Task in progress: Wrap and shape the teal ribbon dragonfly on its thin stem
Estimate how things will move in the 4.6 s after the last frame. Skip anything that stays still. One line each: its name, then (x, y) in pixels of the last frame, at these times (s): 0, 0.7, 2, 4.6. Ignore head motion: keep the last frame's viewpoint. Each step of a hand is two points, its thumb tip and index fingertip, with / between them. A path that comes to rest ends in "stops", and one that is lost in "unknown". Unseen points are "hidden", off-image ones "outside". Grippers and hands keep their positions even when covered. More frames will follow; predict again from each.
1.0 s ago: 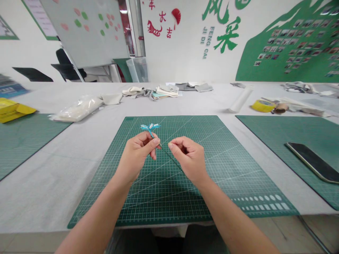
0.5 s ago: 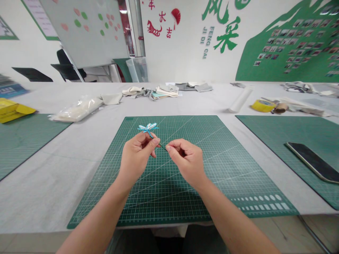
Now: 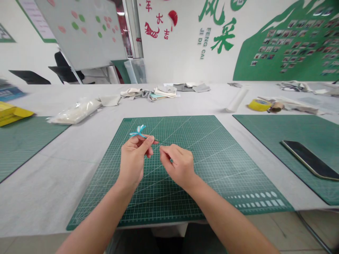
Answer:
teal ribbon dragonfly on thin stem: (139, 133) (149, 132) (173, 125) (174, 121)
left hand: (155, 138)/(153, 141) (158, 139)/(156, 142) (170, 149)/(171, 153) unknown
right hand: (163, 151)/(160, 156) (164, 146)/(161, 150) (169, 140)/(169, 143) (171, 140)/(171, 143)

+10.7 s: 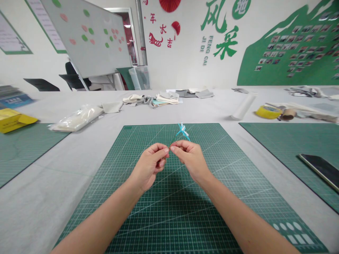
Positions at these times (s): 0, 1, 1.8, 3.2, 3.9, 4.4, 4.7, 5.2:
teal ribbon dragonfly on thin stem: (182, 131) (182, 132) (172, 127) (179, 132) (178, 138) (185, 155) (181, 169) (189, 181)
left hand: (171, 149)/(166, 152) (171, 149)/(169, 153) (163, 144)/(163, 142) (166, 146)/(166, 147) (162, 149)/(164, 148) (160, 153)/(164, 156) (161, 158)/(164, 163) (165, 168)/(167, 174)
right hand: (171, 147)/(170, 150) (171, 147)/(173, 150) (174, 142)/(170, 143) (163, 153)/(162, 149) (178, 159)/(174, 160) (180, 154)/(176, 155) (179, 154)/(175, 155) (177, 152)/(176, 154)

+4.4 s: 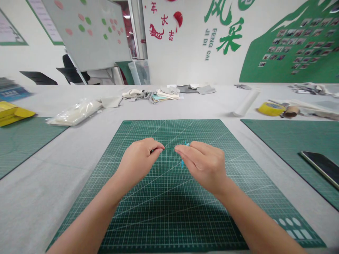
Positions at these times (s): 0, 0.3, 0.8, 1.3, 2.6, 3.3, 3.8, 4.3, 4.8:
teal ribbon dragonfly on thin stem: (185, 150) (182, 165) (190, 176) (198, 177) (175, 126) (179, 135) (183, 145) (187, 165) (198, 176)
left hand: (161, 148)/(164, 151) (161, 154)/(164, 159) (165, 164)/(167, 170) (169, 167)/(170, 174) (157, 140)/(157, 143) (156, 142)/(159, 143) (160, 147)/(162, 150) (165, 156)/(167, 160) (171, 165)/(171, 171)
right hand: (181, 149)/(177, 151) (180, 149)/(176, 151) (177, 147)/(176, 150) (173, 148)/(174, 151) (168, 153)/(168, 157) (173, 160)/(167, 163) (182, 155)/(176, 154) (184, 147)/(180, 147) (181, 144)/(180, 146)

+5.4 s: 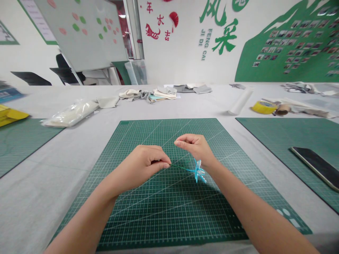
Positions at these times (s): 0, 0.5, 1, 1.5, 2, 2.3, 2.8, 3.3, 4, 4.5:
teal ribbon dragonfly on thin stem: (197, 172) (176, 126) (171, 125) (179, 136) (184, 143) (182, 159) (197, 172) (190, 140) (173, 127) (180, 137)
left hand: (167, 162)/(170, 170) (155, 139)/(158, 140) (151, 138)/(154, 139) (157, 144)/(160, 146) (160, 149)/(162, 152) (161, 152)/(162, 155) (170, 160)/(172, 165) (163, 147)/(166, 149) (155, 140)/(157, 140) (158, 144)/(159, 146)
right hand: (175, 142)/(176, 145) (168, 151)/(169, 155) (167, 157)/(164, 163) (172, 157)/(165, 159) (178, 150)/(172, 150) (180, 145)/(175, 145) (178, 141)/(178, 143) (173, 147)/(174, 150) (169, 159)/(168, 166) (173, 159)/(167, 164)

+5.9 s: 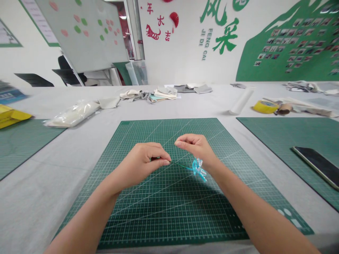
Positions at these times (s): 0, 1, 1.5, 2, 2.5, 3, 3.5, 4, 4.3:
teal ribbon dragonfly on thin stem: (197, 169) (173, 127) (179, 139) (182, 151) (186, 164) (191, 167) (189, 147) (175, 126) (173, 127)
left hand: (168, 160)/(171, 166) (155, 140)/(157, 140) (157, 145)/(160, 146) (160, 151)/(162, 153) (163, 155)/(165, 160) (166, 158)/(168, 163) (164, 151)/(166, 154) (158, 141)/(158, 141) (156, 141)/(157, 140)
right hand: (176, 143)/(176, 146) (167, 158)/(166, 164) (172, 156)/(167, 158) (178, 148)/(174, 152) (178, 145)/(173, 147) (177, 142)/(176, 145) (173, 147)/(175, 149) (166, 155)/(167, 160) (165, 158)/(166, 164)

